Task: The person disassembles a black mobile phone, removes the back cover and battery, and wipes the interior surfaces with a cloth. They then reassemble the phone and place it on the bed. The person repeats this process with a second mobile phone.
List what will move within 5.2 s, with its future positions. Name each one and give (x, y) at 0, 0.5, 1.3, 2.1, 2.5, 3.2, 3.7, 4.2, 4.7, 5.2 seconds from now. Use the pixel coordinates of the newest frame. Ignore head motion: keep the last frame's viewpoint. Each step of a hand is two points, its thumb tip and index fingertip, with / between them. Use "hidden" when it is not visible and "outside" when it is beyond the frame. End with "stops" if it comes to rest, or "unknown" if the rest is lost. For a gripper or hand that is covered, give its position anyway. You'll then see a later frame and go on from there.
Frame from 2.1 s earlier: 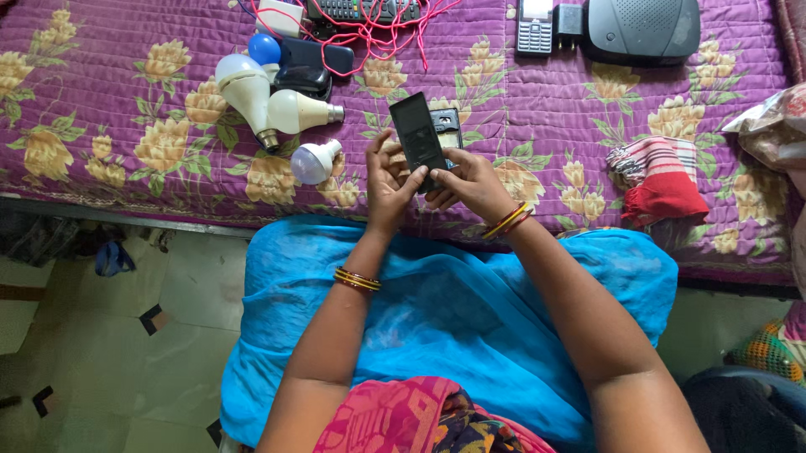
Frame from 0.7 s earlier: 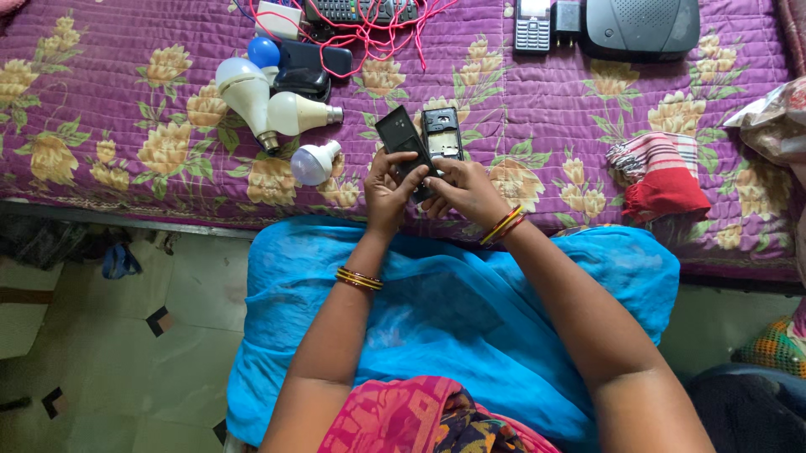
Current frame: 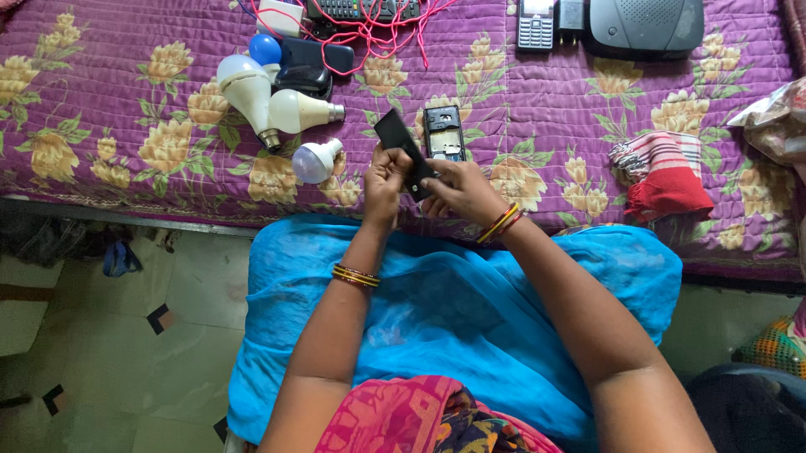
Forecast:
black phone back cover: (405, 154) (405, 157) (408, 143) (425, 130) (410, 143) (408, 154) (420, 157) (417, 158) (419, 156) (411, 152)
left hand: (403, 155)/(407, 155) (419, 164)/(403, 151) (405, 162)/(407, 147) (409, 162)/(406, 144) (399, 160)/(405, 147) (395, 158)/(411, 141) (402, 164)/(414, 145) (403, 165)/(412, 141) (411, 172)/(409, 136) (403, 167)/(401, 134)
right hand: (425, 183)/(419, 172) (428, 185)/(420, 178) (419, 194)/(415, 172) (456, 145)/(450, 132) (438, 164)/(432, 154) (436, 163)/(437, 155) (419, 177)/(420, 169) (419, 170)/(422, 163) (418, 180)/(420, 170) (413, 179)/(416, 167)

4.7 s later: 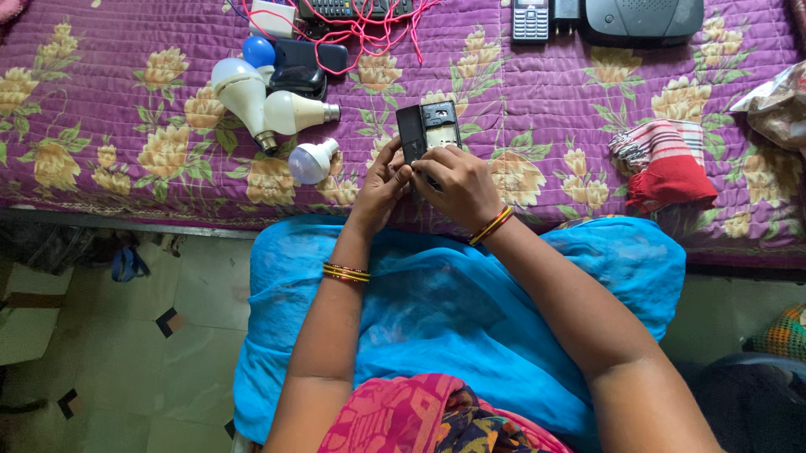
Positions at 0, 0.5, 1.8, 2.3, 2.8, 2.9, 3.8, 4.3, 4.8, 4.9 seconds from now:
black phone back cover: (416, 152) (408, 149) (394, 148) (395, 149) (406, 149) (404, 150) (395, 149) stops
left hand: (408, 169)/(406, 133) (400, 165)/(398, 131) (382, 159)/(387, 133) (384, 157)/(391, 131) (400, 166)/(393, 131) (400, 168)/(390, 132) (382, 161)/(391, 130) stops
right hand: (414, 177)/(416, 167) (410, 177)/(412, 164) (422, 179)/(395, 168) (414, 179)/(412, 168) (412, 180)/(414, 169) (412, 182)/(415, 172) (433, 188)/(428, 183) (427, 190)/(407, 188) (428, 188)/(408, 186) (430, 188)/(415, 186)

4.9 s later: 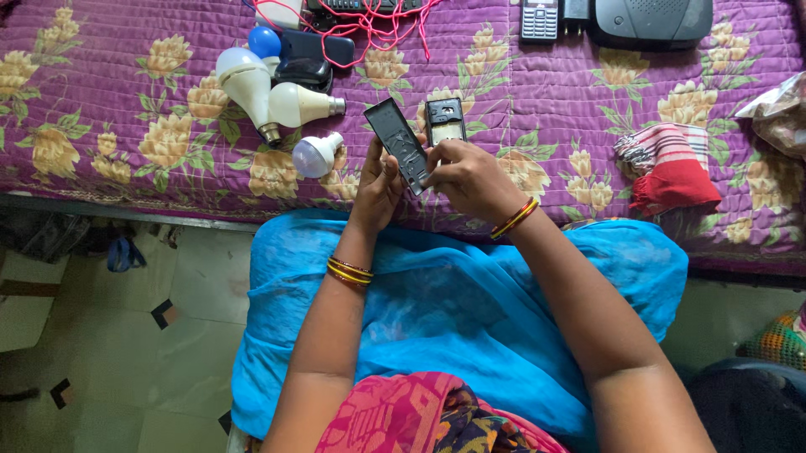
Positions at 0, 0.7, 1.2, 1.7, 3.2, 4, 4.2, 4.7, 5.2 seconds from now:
black phone back cover: (399, 145) (409, 149) (415, 150) (413, 151) (409, 147) (413, 151) (417, 153) (424, 158) (413, 152)
left hand: (389, 157)/(393, 126) (400, 163)/(400, 131) (405, 166)/(410, 135) (401, 162)/(404, 130) (400, 163)/(400, 129) (406, 166)/(403, 130) (409, 172)/(406, 134) (420, 179)/(418, 139) (396, 164)/(406, 136)
right hand: (437, 184)/(422, 183) (450, 162)/(421, 143) (434, 166)/(407, 143) (442, 158)/(418, 132) (439, 163)/(413, 139) (437, 158)/(429, 155) (428, 162)/(429, 150) (428, 158)/(430, 146) (440, 151)/(440, 147)

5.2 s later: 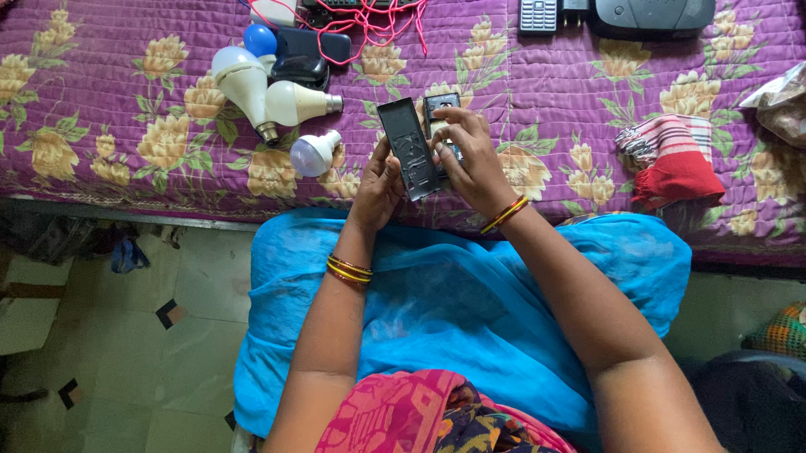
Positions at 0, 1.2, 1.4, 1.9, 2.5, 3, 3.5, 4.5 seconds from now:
right hand: (436, 147)/(436, 143) (431, 150)/(436, 139) (442, 139)/(434, 143) (446, 194)/(452, 186) (441, 161)/(423, 157) (442, 158)/(418, 137) (433, 166)/(401, 150) (429, 171)/(414, 168)

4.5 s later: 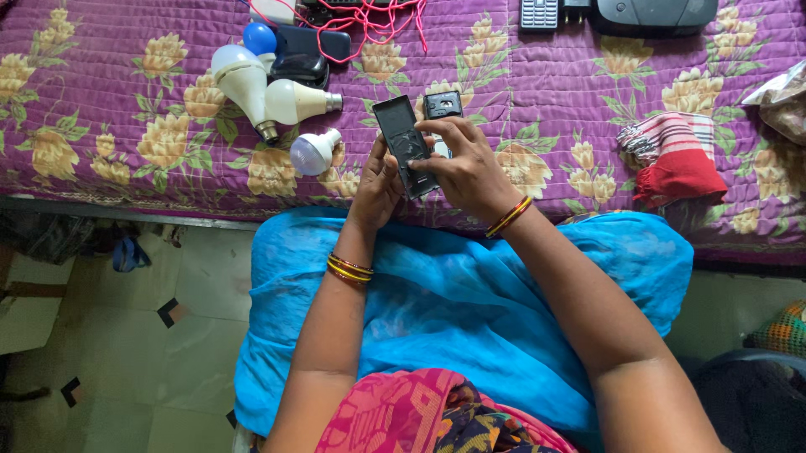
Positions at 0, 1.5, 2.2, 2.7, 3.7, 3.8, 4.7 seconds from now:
black phone back cover: (405, 146) (395, 141) (403, 143) (391, 139) (398, 141) stops
left hand: (390, 156)/(404, 124) (378, 151)/(386, 120) stops

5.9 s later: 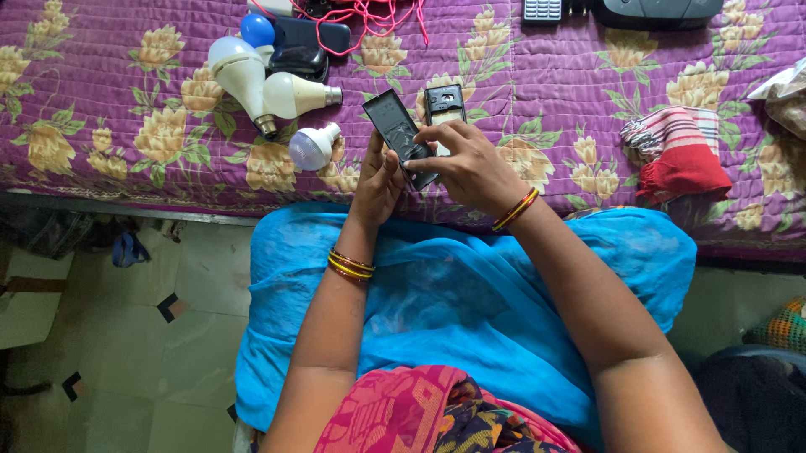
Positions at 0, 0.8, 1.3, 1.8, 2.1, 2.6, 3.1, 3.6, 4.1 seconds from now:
black phone back cover: (401, 138) (398, 137) (412, 133) (471, 100) (511, 101) (517, 104) stops
black keypad mobile phone: (448, 128) (448, 128) (448, 128) (448, 128) (448, 128) (454, 122) (453, 117) (439, 117) (435, 117)
left hand: (391, 150)/(394, 113) (395, 154)/(390, 114) (404, 158)/(391, 116) (406, 151)/(398, 117) (404, 149)/(397, 114) (408, 139)/(411, 112) (420, 146)/(413, 114) (422, 151)/(415, 114) (418, 152)/(411, 112)
right hand: (443, 169)/(413, 166) (447, 169)/(448, 173) (429, 157)/(426, 128) (505, 104)/(502, 87) (534, 102)/(534, 81) (433, 168)/(446, 123) (481, 124)/(466, 116) (461, 134)/(445, 123) (454, 135)/(442, 119)

